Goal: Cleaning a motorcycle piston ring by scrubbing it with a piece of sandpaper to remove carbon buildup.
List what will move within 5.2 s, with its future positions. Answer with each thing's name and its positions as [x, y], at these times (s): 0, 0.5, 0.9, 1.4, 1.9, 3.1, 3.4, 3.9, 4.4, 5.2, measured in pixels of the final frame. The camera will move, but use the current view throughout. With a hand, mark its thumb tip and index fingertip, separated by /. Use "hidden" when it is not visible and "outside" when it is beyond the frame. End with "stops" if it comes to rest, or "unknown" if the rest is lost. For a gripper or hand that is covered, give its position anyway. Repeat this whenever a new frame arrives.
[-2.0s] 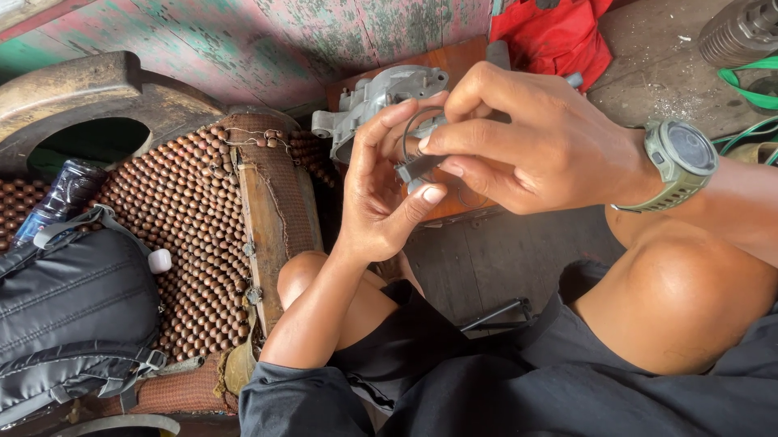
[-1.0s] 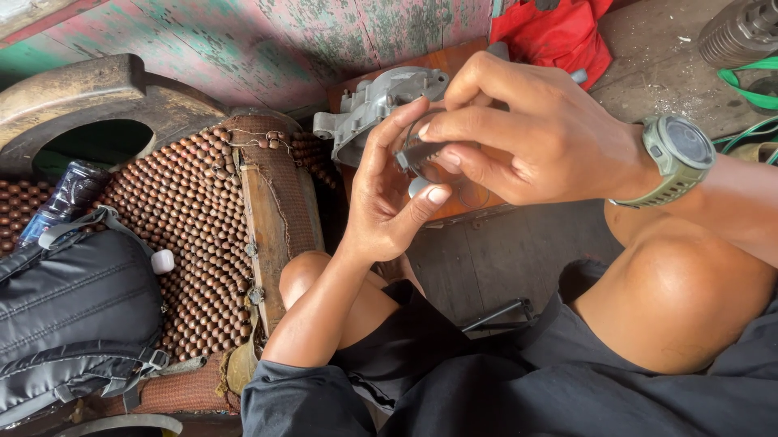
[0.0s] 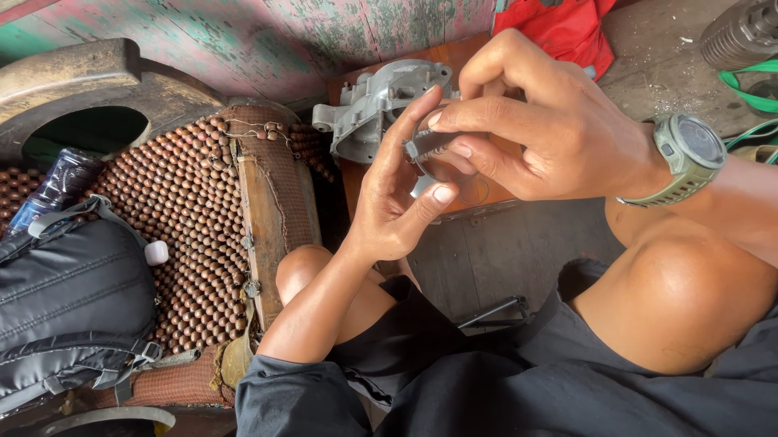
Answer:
flat metal file with dark sandpaper: [469, 129] [465, 132] [468, 127] [469, 128] [470, 128] [486, 127] [479, 123] [473, 127] [474, 121] [477, 120]
left hand: [449, 184]/[430, 96] [452, 184]/[430, 99] [457, 185]/[432, 97] [461, 187]/[437, 100] [461, 187]/[423, 98] [447, 176]/[446, 93] stops
right hand: [464, 123]/[441, 120] [454, 135]/[437, 126] [457, 127]/[439, 120] [455, 127]/[441, 120] [457, 127]/[442, 119] [471, 132]/[460, 116] [467, 126]/[453, 113] [455, 148]/[443, 127] [455, 138]/[443, 124] [466, 121]/[445, 120]

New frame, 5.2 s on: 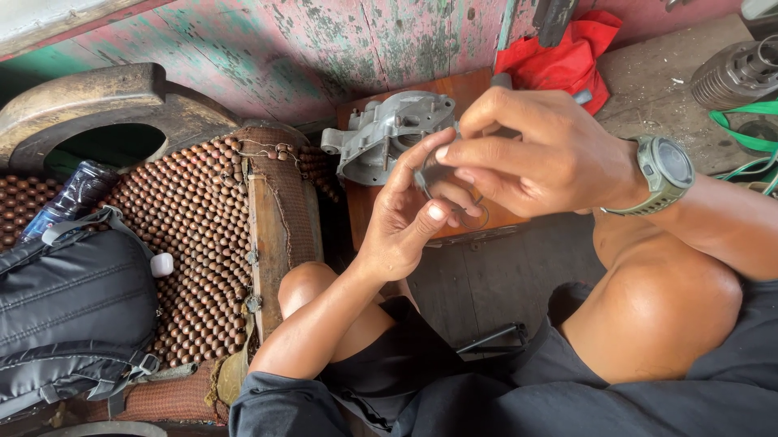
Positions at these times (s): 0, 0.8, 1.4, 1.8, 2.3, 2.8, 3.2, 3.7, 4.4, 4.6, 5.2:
flat metal file with dark sandpaper: [474, 155] [475, 154] [475, 154] [474, 163] [476, 153] [475, 161] [477, 154] [476, 165] [478, 156] [476, 165] [489, 149]
left hand: [445, 208]/[448, 133] [445, 209]/[446, 135] [446, 210]/[445, 135] [448, 210]/[444, 135] [446, 213]/[440, 138] [451, 217]/[444, 138] [450, 216]/[442, 139] [452, 217]/[445, 140] [454, 217]/[445, 142] [454, 218]/[445, 142] [469, 200]/[460, 130]

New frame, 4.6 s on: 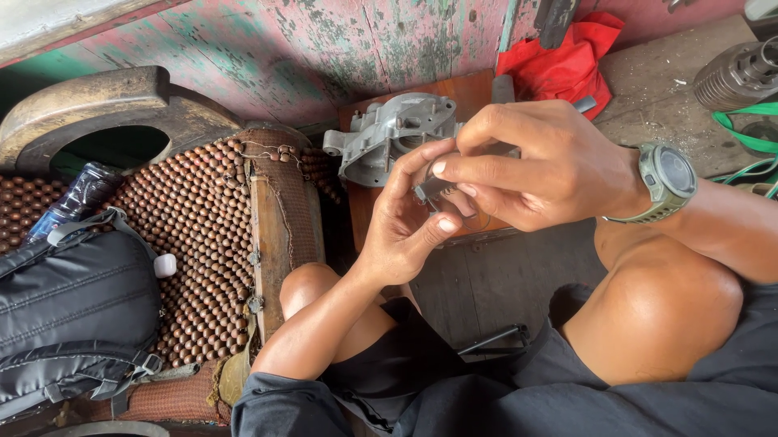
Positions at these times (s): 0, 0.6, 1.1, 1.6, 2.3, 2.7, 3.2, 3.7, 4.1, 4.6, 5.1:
thin metal piston ring: [445, 186] [456, 170] [478, 123] [479, 107] [489, 120] [493, 40] [488, 87] [484, 91] [481, 96] [484, 102] [485, 101]
flat metal file with dark sandpaper: [475, 166] [488, 151] [505, 110] [510, 91] [524, 103] [504, 52] [503, 84] stops
left hand: [454, 219]/[445, 143] [468, 201]/[459, 132] [486, 143]/[482, 86] [483, 122]/[477, 70] [491, 139]/[490, 83] [493, 54]/[493, 0] [487, 95]/[484, 53] [487, 100]/[480, 59] [471, 97]/[474, 60] [478, 102]/[482, 65] [475, 100]/[484, 66]
right hand: [474, 166]/[444, 169] [475, 161]/[459, 153] [497, 114]/[484, 102] [497, 94]/[482, 76] [510, 111]/[495, 92] [515, 33]/[502, 8] [504, 80]/[493, 59] [496, 84]/[485, 63] [497, 87]/[486, 70] [499, 79]/[490, 67] [501, 83]/[490, 70]

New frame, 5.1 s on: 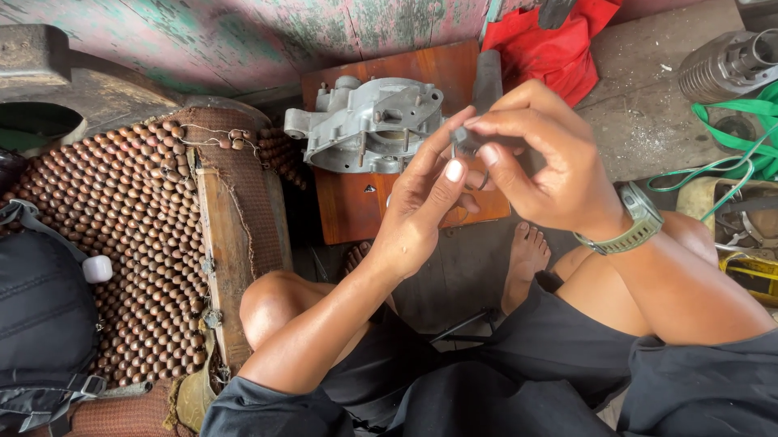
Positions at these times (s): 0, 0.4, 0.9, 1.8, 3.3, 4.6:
left hand: [460, 166]/[470, 112] [450, 170]/[458, 126] [439, 162]/[461, 119] [448, 175]/[464, 130] [461, 186]/[471, 154] [470, 191]/[463, 130]
right hand: [490, 141]/[477, 126] [484, 129]/[469, 114] [479, 142]/[457, 125] [482, 147]/[461, 130] [480, 150]/[468, 138] [478, 161]/[464, 149]

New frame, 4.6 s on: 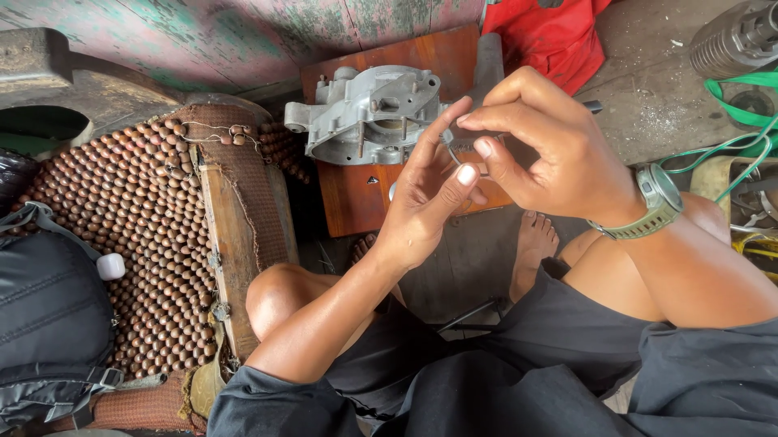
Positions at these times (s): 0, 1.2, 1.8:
left hand: [472, 169]/[463, 103] [475, 174]/[463, 102] [454, 161]/[463, 103]

